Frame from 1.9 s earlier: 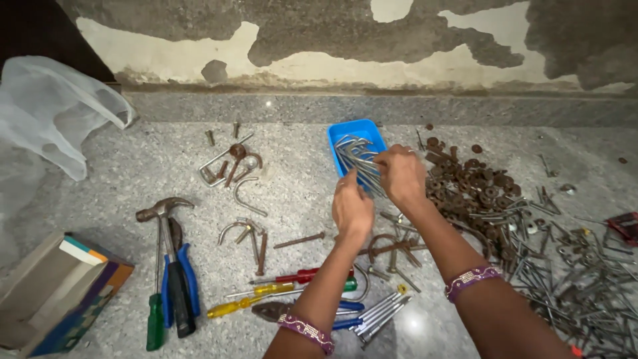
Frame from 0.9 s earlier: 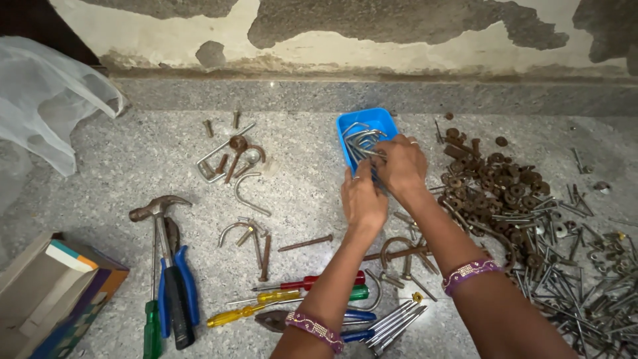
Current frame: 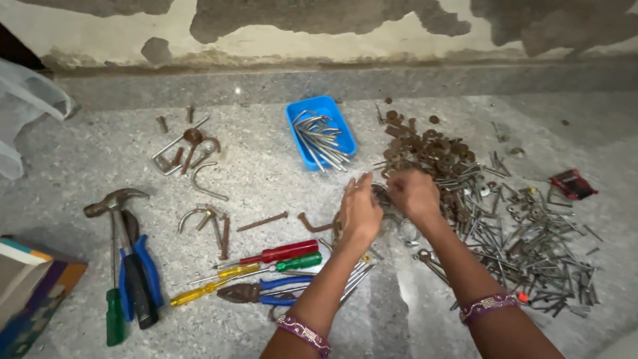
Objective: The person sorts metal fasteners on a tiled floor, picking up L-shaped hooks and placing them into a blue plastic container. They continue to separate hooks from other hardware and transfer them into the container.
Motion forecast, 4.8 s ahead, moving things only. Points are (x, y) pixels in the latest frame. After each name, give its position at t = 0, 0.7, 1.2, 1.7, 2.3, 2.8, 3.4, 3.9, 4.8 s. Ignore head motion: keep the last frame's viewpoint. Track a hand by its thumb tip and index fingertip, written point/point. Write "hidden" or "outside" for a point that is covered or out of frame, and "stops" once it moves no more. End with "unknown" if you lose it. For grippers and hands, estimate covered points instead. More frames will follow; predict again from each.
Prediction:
silver J-shaped hook: hidden (377, 187) (377, 187) (374, 183) (388, 155) (372, 165) (333, 142) (326, 148) (305, 129)
left hand: (370, 196)/(369, 172) (379, 217)/(375, 187) (369, 219)/(363, 190) (366, 215)/(363, 187) (367, 199)/(362, 176) (371, 188)/(370, 189) (345, 165)/(347, 166) (330, 157)/(332, 153) (324, 158)/(316, 134)
right hand: (391, 188)/(390, 185) (400, 202)/(404, 193) (393, 203)/(401, 203) (403, 196)/(402, 193) (415, 155)/(417, 148) (395, 157)/(394, 145) (356, 171)/(354, 168) (344, 154)/(340, 148) (325, 137)/(325, 136)

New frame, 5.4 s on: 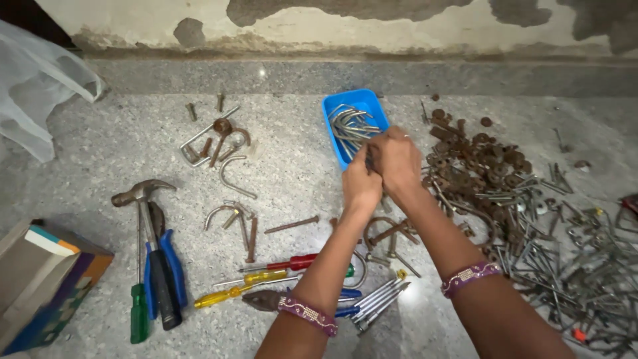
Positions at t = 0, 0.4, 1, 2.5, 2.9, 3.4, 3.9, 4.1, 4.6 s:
tarnished curved hook: (482, 218) (482, 218) hidden (408, 177) (398, 166) (397, 159) (368, 129) (360, 129) (353, 131)
left hand: (368, 168)/(366, 140) (396, 202)/(396, 172) (453, 238)/(454, 214) (418, 188)/(414, 175) (407, 178)/(405, 164) (396, 172)/(392, 150) (381, 163)/(376, 139) (371, 167)/(365, 140) (364, 162)/(359, 140)
right hand: (376, 149)/(373, 144) (406, 182)/(404, 177) (450, 237)/(462, 205) (440, 174)/(438, 168) (417, 185)/(419, 171) (412, 175)/(409, 160) (392, 146)/(386, 135) (381, 142)/(374, 132) (370, 140)/(367, 131)

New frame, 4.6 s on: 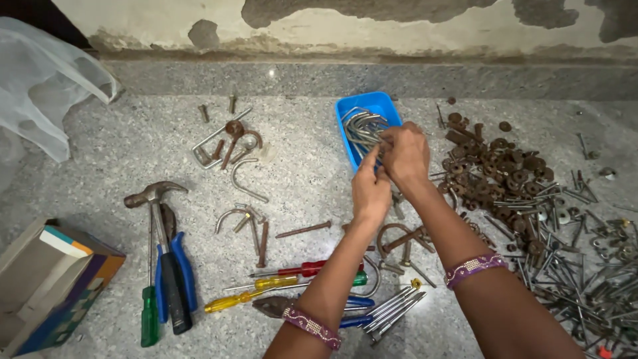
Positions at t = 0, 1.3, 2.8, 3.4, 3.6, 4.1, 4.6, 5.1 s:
silver J-shaped hook: (417, 192) (417, 192) (427, 187) (390, 156) (387, 154) (373, 135) (372, 138) hidden
left hand: (381, 168)/(377, 145) (432, 238)/(431, 221) (420, 212)/(422, 205) (398, 185)/(395, 183) (396, 181)/(392, 178) (387, 176)/(380, 149) (385, 170)/(378, 142) (394, 178)/(387, 147)
right hand: (387, 145)/(385, 136) (433, 235)/(434, 220) (446, 195)/(441, 181) (412, 204)/(406, 195) (410, 201)/(406, 191) (406, 158)/(398, 151) (393, 149)/(392, 144) (401, 154)/(398, 141)

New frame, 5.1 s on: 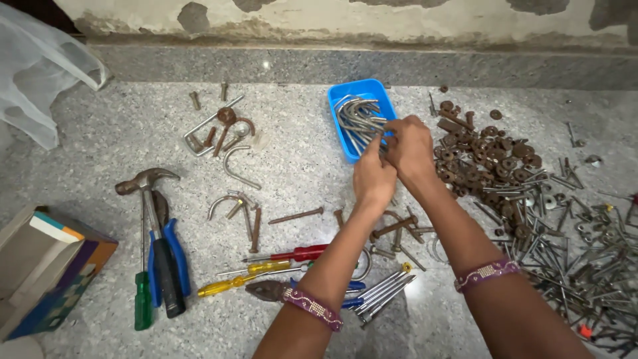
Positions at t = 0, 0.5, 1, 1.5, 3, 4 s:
silver J-shaped hook: (413, 189) (413, 189) (413, 189) (415, 189) (375, 125) (352, 111)
left hand: (384, 162)/(377, 131) (407, 195)/(405, 169) (421, 224)/(418, 199) (420, 221)/(419, 196) (403, 170)/(399, 138) (372, 152)/(365, 126)
right hand: (391, 138)/(388, 126) (421, 176)/(417, 168) (427, 212)/(430, 195) (428, 206)/(433, 206) (412, 141)/(408, 133) (371, 128)/(367, 126)

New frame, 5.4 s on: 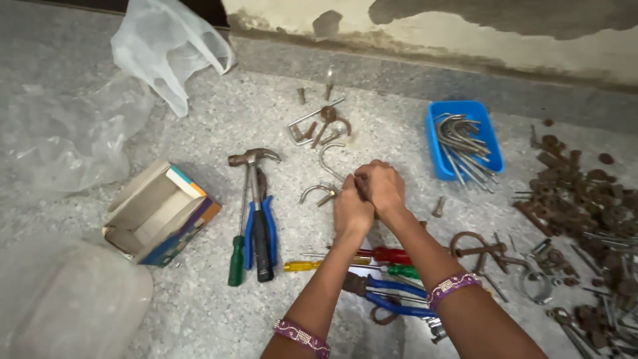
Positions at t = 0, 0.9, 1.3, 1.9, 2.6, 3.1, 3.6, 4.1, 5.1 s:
silver J-shaped hook: (324, 165) (357, 145) (445, 131) (464, 131) hidden hidden hidden hidden hidden
square-bent steel hook: (308, 117) (308, 117) (308, 117) (308, 117) (308, 117) (308, 117) (308, 117) (310, 116) (334, 95)
left hand: (365, 200)/(352, 174) (383, 195)/(378, 160) (461, 186)/(457, 149) (483, 178)/(482, 146) (476, 175)/(476, 140) (403, 150)/(398, 120) (354, 131)/(347, 108) (343, 125)/(335, 106) (370, 128)/(358, 109)
right hand: (359, 179)/(357, 176) (388, 169)/(383, 163) (470, 158)/(468, 152) (491, 152)/(491, 146) (483, 149)/(478, 144) (408, 131)/(407, 134) (357, 116)/(351, 105) (339, 116)/(338, 105) (372, 121)/(371, 116)

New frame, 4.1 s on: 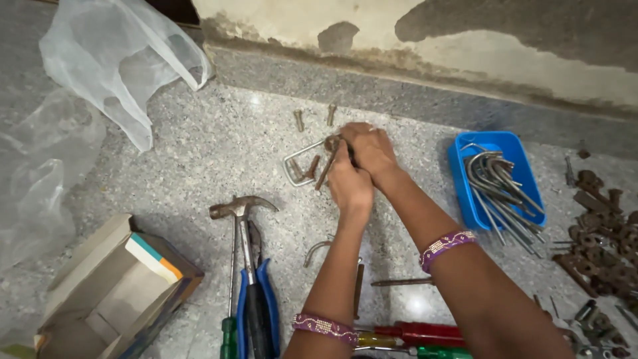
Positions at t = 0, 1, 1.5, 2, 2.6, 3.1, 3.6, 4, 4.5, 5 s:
square-bent steel hook: (308, 149) (338, 124) (443, 145) (493, 164) (492, 165) (495, 159) stops
left hand: (354, 165)/(341, 139) (394, 177)/(376, 150) (492, 207)/(482, 167) (535, 218)/(536, 182) (527, 225)/(526, 190) (578, 273)/(580, 231) (610, 329)/(614, 288) outside outside outside
right hand: (344, 148)/(340, 133) (388, 158)/(386, 151) (501, 190)/(501, 176) (546, 207)/(547, 197) (542, 214)/(538, 200) (590, 263)/(587, 249) (631, 328)/(626, 315) outside outside outside

